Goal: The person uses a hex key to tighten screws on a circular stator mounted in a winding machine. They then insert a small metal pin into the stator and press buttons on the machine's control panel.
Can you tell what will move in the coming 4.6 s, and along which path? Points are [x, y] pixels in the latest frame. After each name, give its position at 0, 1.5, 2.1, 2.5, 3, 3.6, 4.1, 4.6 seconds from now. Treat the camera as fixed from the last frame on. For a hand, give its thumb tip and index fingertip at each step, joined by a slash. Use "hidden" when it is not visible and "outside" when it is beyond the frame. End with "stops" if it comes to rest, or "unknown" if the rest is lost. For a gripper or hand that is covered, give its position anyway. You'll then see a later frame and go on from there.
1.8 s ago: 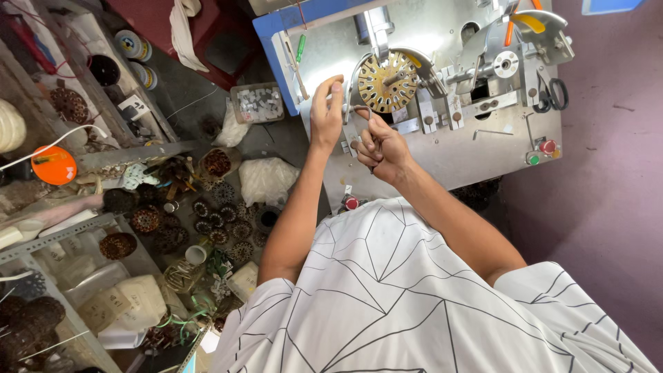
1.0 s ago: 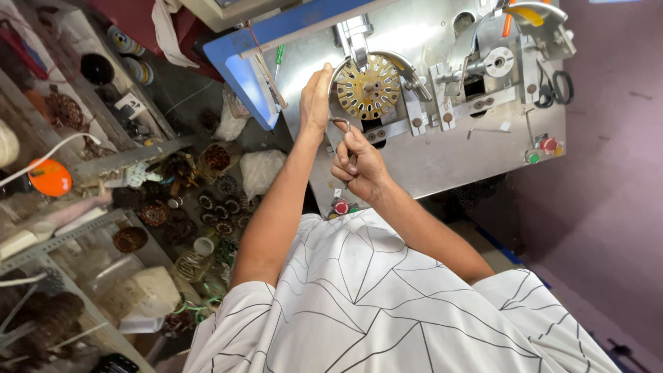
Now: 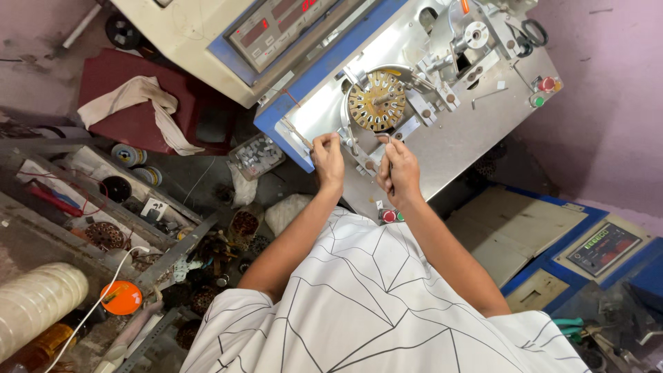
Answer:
L-shaped metal hex key: [391, 161] [335, 170] [339, 172] [331, 163] [318, 162] [307, 141] hidden hidden
left hand: [333, 133]/[333, 136] [325, 150]/[327, 145] [324, 139]/[328, 141] [308, 133]/[333, 129] [296, 135]/[317, 133] [299, 140]/[315, 124] [313, 141]/[324, 130] [305, 139]/[315, 123]
right hand: [389, 147]/[378, 140] [344, 184]/[349, 187] [342, 180]/[348, 190] [336, 179]/[333, 171] [332, 176]/[322, 164] [285, 127]/[302, 120] [293, 135]/[299, 131] [300, 131]/[301, 131]

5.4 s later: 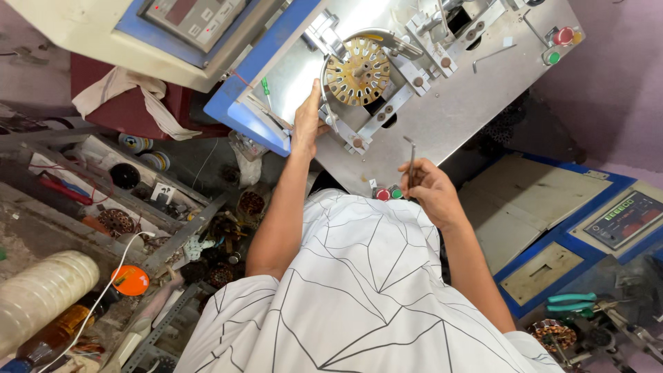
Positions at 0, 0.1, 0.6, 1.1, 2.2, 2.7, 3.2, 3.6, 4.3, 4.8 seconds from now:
L-shaped metal hex key: [411, 166] [399, 159] [374, 144] [374, 138] [372, 133] [373, 121] [367, 131] stops
curved chrome wire guide: [324, 88] [325, 89] [329, 100] [333, 98] [336, 95] [330, 93] [332, 93] [332, 92] [335, 91] [339, 89]
left hand: [314, 82]/[329, 90] [317, 83]/[332, 90] [325, 93]/[337, 102] [350, 103]/[337, 88] [345, 104]/[335, 90] [336, 91]/[336, 81] [336, 93]/[338, 83] [336, 93]/[338, 85] [342, 89]/[339, 76] [359, 92]/[341, 72]
right hand: [407, 191]/[402, 171] [394, 180]/[391, 165] [373, 128]/[358, 122] [374, 129]/[359, 120] [369, 126]/[353, 120] [374, 118]/[356, 112] [366, 125]/[353, 120] [364, 124]/[350, 121] [359, 132]/[352, 127] [352, 135]/[346, 130]

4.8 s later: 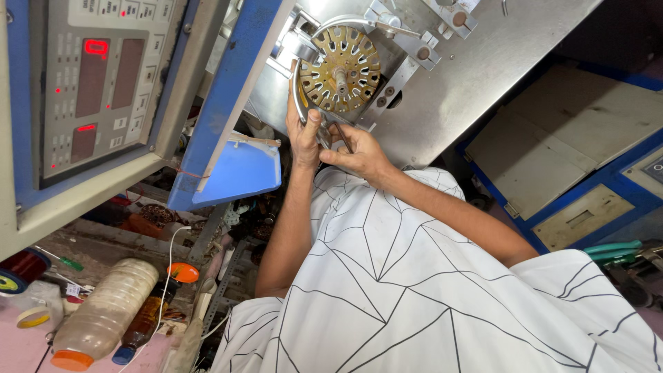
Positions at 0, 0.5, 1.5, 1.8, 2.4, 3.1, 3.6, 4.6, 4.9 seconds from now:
L-shaped metal hex key: [344, 139] [348, 133] [347, 122] [348, 120] [348, 125] [348, 129] [356, 128] stops
left hand: [315, 112]/[296, 69] [297, 101]/[299, 64] [288, 96]/[299, 68] [288, 97]/[298, 67] [336, 139]/[296, 66] [327, 136]/[291, 78] [308, 130]/[298, 82] [293, 113]/[302, 84] [298, 111]/[300, 85]
right hand: [324, 155]/[321, 137] [325, 150]/[323, 135] [344, 115]/[340, 129] [345, 120]/[340, 131] [346, 120]/[334, 124] [333, 147]/[339, 131] [331, 149]/[345, 126] [329, 148]/[350, 144] [346, 129]/[351, 123]

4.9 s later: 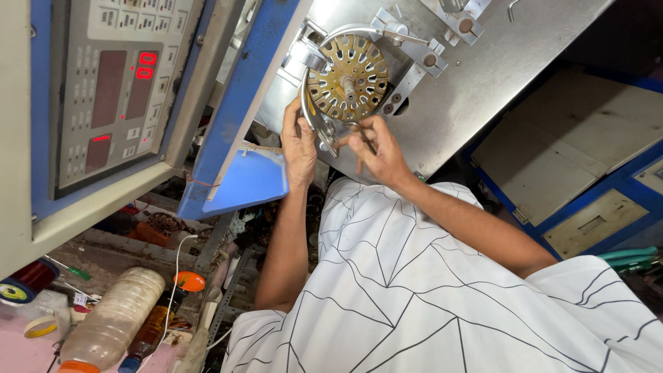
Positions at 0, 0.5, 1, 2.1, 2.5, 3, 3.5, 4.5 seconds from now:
L-shaped metal hex key: [362, 137] [352, 127] [351, 128] [351, 139] [363, 152] [320, 162] [315, 164] hidden
curved chrome wire guide: [308, 106] [307, 109] [305, 109] [296, 113] [297, 112] [297, 119] [294, 119] [292, 112]
left hand: [304, 120]/[306, 94] [305, 124]/[304, 96] [302, 127]/[301, 99] [297, 132]/[297, 104] [298, 130]/[298, 103] [274, 136]/[292, 103] stops
right hand: [352, 137]/[358, 131] [352, 127]/[343, 128] [349, 128]/[340, 123] [357, 141]/[346, 133] [367, 161]/[359, 156] [330, 177]/[319, 163] [323, 178]/[318, 168] [317, 182]/[317, 178]

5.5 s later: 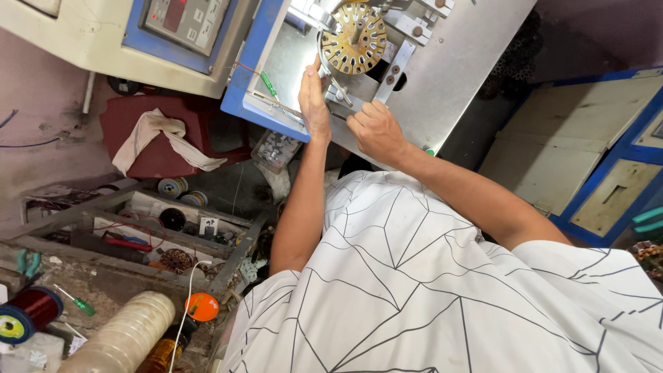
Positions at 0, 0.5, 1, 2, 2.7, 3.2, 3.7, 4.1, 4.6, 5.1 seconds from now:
L-shaped metal hex key: [341, 118] [340, 116] [339, 117] [348, 117] [352, 123] [354, 118] [361, 112] [357, 116] [352, 119] [350, 122]
curved chrome wire guide: [322, 60] [323, 57] [323, 55] [322, 53] [321, 55] [330, 49] stops
left hand: [307, 68]/[319, 51] [309, 66]/[318, 50] [310, 65]/[319, 49] [310, 62]/[322, 48] [310, 63]/[321, 48] [319, 60]/[326, 46] [331, 79]/[324, 65] [330, 96]/[326, 84] [330, 101]/[329, 93] [334, 101]/[333, 96]
right hand: [356, 127]/[352, 123] [347, 125]/[354, 127] [348, 126]/[351, 127] [358, 122]/[348, 113] [366, 136]/[392, 97] [366, 130]/[383, 112] [373, 123]/[380, 122] [374, 127]/[374, 122] [375, 132]/[377, 133] [358, 130]/[355, 127]

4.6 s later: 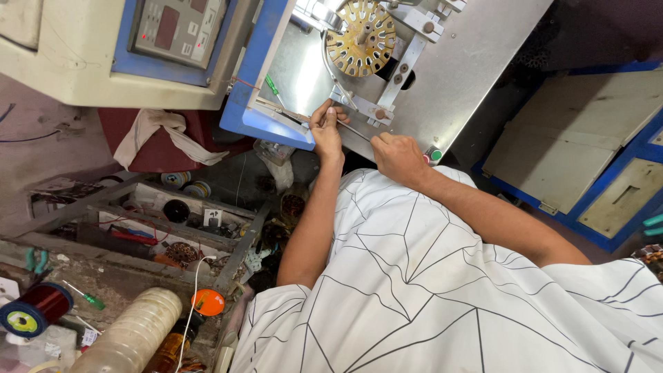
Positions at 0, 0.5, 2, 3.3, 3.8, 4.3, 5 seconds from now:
L-shaped metal hex key: [354, 131] [352, 135] [361, 124] [349, 142] [399, 98] [397, 106] [401, 114]
curved chrome wire guide: [327, 64] [327, 64] [327, 64] [327, 64] [327, 64] [342, 63] [339, 62]
left hand: [332, 109]/[331, 100] [336, 108]/[336, 101] [357, 122]/[351, 115] [330, 124]/[333, 122] [363, 82]/[333, 65] [371, 63]/[348, 33] [353, 62]/[343, 42]
right hand: [376, 147]/[379, 149] [359, 153]/[356, 150] [378, 140]/[393, 110] [363, 154]/[356, 131] [403, 113]/[396, 91] [394, 94]/[373, 96] [394, 88]/[374, 97]

